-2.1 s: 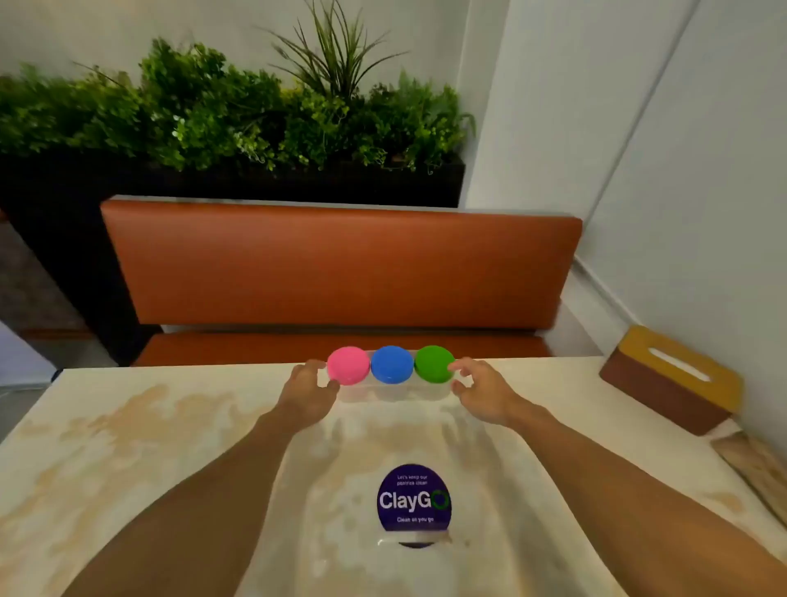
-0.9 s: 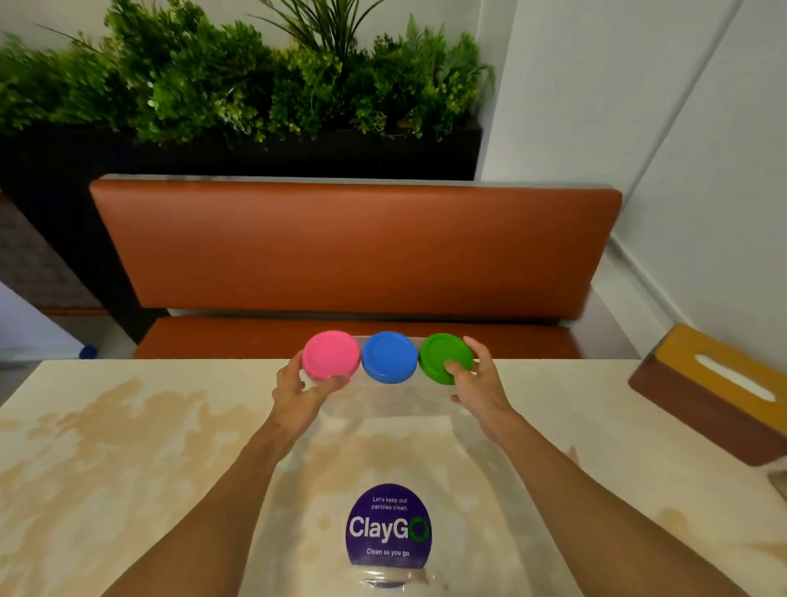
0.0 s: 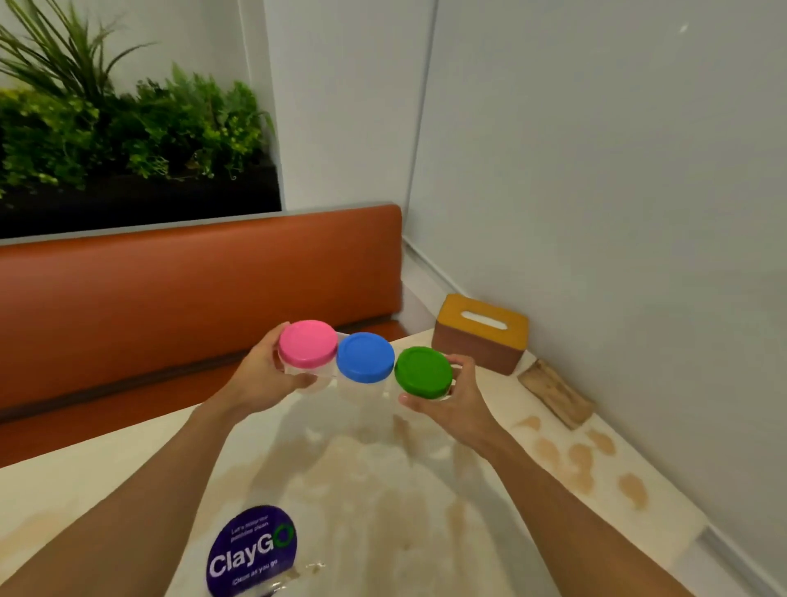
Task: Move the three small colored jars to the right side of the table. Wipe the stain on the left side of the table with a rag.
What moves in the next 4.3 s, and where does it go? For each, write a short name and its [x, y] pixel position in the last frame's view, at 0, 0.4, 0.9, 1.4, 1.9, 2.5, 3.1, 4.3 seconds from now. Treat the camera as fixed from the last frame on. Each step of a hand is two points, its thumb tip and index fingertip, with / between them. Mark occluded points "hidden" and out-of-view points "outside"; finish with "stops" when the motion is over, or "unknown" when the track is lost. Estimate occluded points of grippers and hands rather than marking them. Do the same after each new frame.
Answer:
three small jars with pink, blue and green lids: [365, 363] [439, 362] [459, 374] stops
folded brown rag: [556, 394] [556, 394] [556, 394] [556, 394] [556, 394] [542, 403] [540, 404] [333, 514]
left hand: [318, 383]/[292, 325] [391, 347]/[378, 341] [413, 366]/[398, 358] [420, 365]/[396, 359] [413, 366]/[388, 357] [535, 376]/[539, 373] [556, 384]/[534, 384] [287, 502]/[304, 496]
right hand: [401, 398]/[442, 359] [473, 386]/[499, 349] [489, 396]/[505, 359] [492, 393]/[503, 355] [500, 387]/[506, 363] [554, 378]/[550, 367] [548, 385]/[557, 376] [319, 517]/[301, 515]

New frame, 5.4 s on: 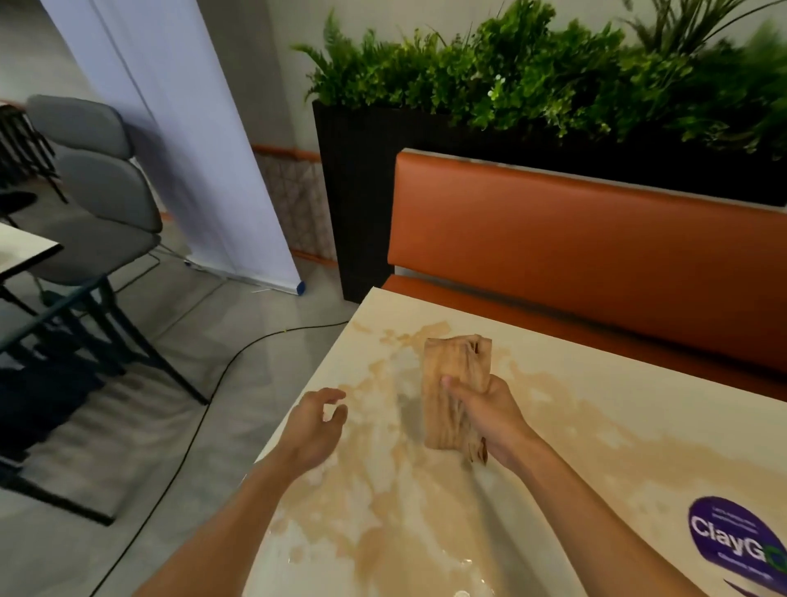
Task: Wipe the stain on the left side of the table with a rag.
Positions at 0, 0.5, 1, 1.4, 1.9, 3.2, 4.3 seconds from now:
folded brown rag: [455, 394] [417, 323] [375, 279] [376, 310] [370, 338] [465, 326] [384, 380]
left hand: [343, 405]/[345, 395] [333, 364]/[335, 345] [324, 359]/[339, 345] [327, 364]/[337, 342] [318, 360]/[335, 342] [374, 330]/[383, 310] [375, 332]/[383, 310]
right hand: [445, 374]/[441, 375] [414, 310]/[410, 307] [391, 290]/[380, 268] [367, 325]/[364, 294] [382, 358]/[352, 334] [448, 330]/[462, 308] [381, 395]/[369, 367]

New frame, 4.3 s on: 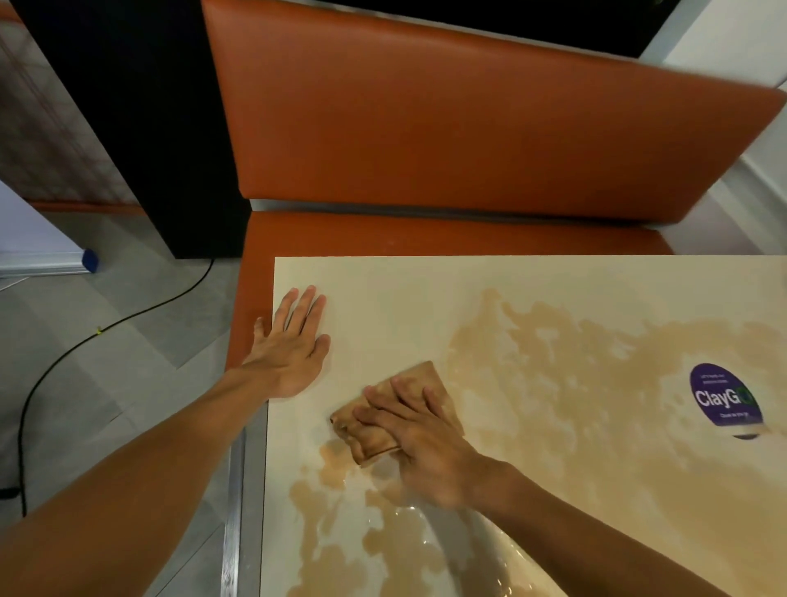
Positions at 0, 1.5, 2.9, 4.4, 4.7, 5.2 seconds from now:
folded brown rag: [396, 414] [355, 449] [391, 392] [386, 441] [389, 476] [314, 515]
left hand: [324, 333]/[317, 293] [318, 335]/[318, 305] [371, 414]/[412, 380] [344, 459]/[404, 411] [360, 495]/[422, 466] [270, 559]/[337, 491]
right hand: [400, 436]/[357, 400] [332, 486]/[332, 414] [464, 431]/[454, 404] [489, 519]/[474, 477] [492, 532]/[478, 482] [490, 538]/[476, 485]

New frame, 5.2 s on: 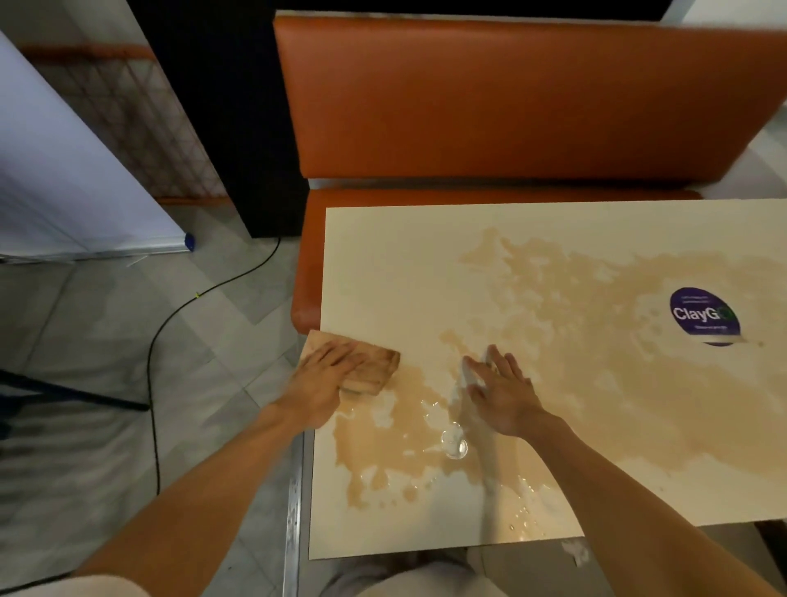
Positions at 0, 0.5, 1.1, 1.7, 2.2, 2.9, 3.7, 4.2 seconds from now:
folded brown rag: [350, 363] [372, 414] [384, 345] [404, 389] [359, 420] [343, 421] [416, 478] [479, 471]
left hand: [322, 386]/[366, 350] [383, 447]/[384, 392] [364, 365]/[382, 333] [372, 404]/[423, 384] [319, 447]/[374, 413] [325, 452]/[345, 396] [457, 558]/[425, 492] [489, 501]/[474, 462]
right hand: [471, 384]/[465, 356] [467, 384]/[465, 356] [483, 396]/[475, 373] [497, 399]/[479, 371] [492, 402]/[479, 372] [486, 410]/[474, 381] [485, 411]/[475, 380] [495, 402]/[480, 388]

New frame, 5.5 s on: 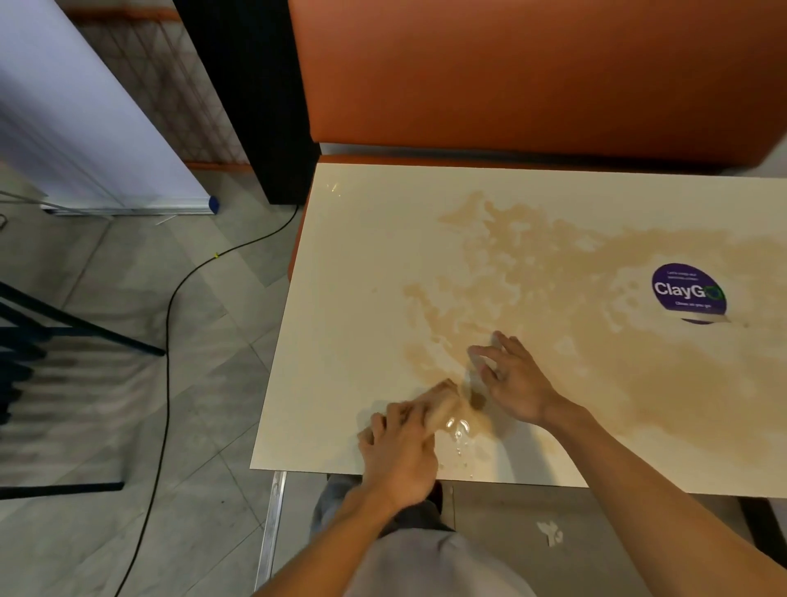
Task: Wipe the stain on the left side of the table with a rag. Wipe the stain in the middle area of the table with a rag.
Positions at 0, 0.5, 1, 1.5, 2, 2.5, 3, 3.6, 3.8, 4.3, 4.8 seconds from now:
folded brown rag: [421, 414] [401, 365] [447, 343] [580, 378] [502, 445] [387, 428] [443, 336] [399, 395] [392, 419] [405, 469] [469, 442]
left hand: [428, 428]/[426, 397] [396, 341]/[411, 344] [442, 306]/[452, 307] [367, 360]/[378, 323] [364, 361]/[376, 325] [363, 362]/[377, 325] [330, 359]/[347, 324] stops
right hand: [481, 365]/[468, 350] [430, 334]/[418, 332] [440, 322]/[427, 318] [579, 403]/[577, 361] [473, 441]/[524, 405] [368, 443]/[409, 396] [452, 362]/[458, 316] [392, 410]/[388, 361] [390, 445]/[373, 388] [403, 492]/[377, 450] [438, 444]/[484, 407]

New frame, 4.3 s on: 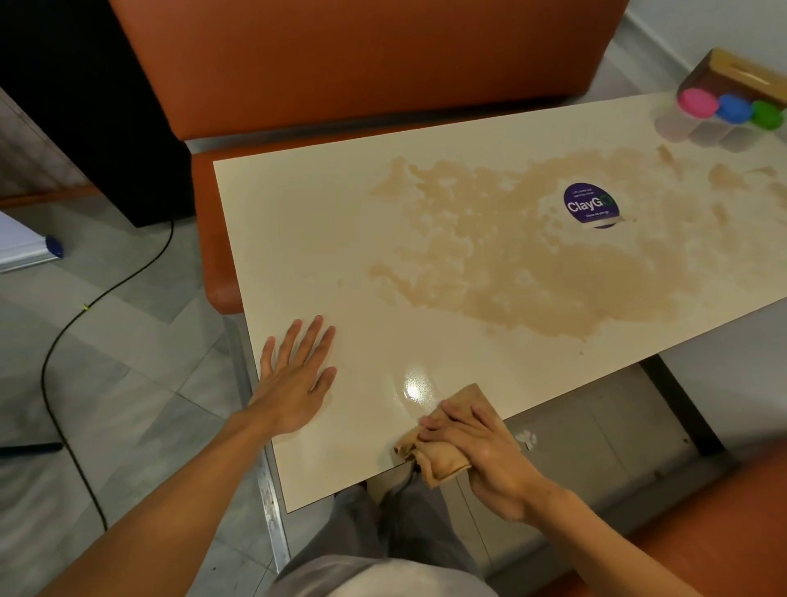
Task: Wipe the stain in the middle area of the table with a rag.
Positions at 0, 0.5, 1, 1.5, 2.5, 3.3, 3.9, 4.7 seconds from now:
folded brown rag: [453, 437] [486, 389] [418, 419] [326, 479] [314, 399] [434, 333] [333, 244] [385, 313]
left hand: [332, 366]/[329, 324] [332, 367]/[330, 325] [331, 367]/[328, 324] [307, 349]/[317, 326] [320, 413]/[310, 368] [438, 333]/[448, 347] [352, 247]/[347, 212] [411, 329]/[402, 291]
right hand: [461, 458]/[416, 432] [458, 403]/[487, 353] [388, 447]/[417, 380] [319, 488]/[309, 439] [489, 330]/[478, 317] [501, 296]/[491, 299] [467, 247]/[452, 231] [470, 253]/[454, 232]

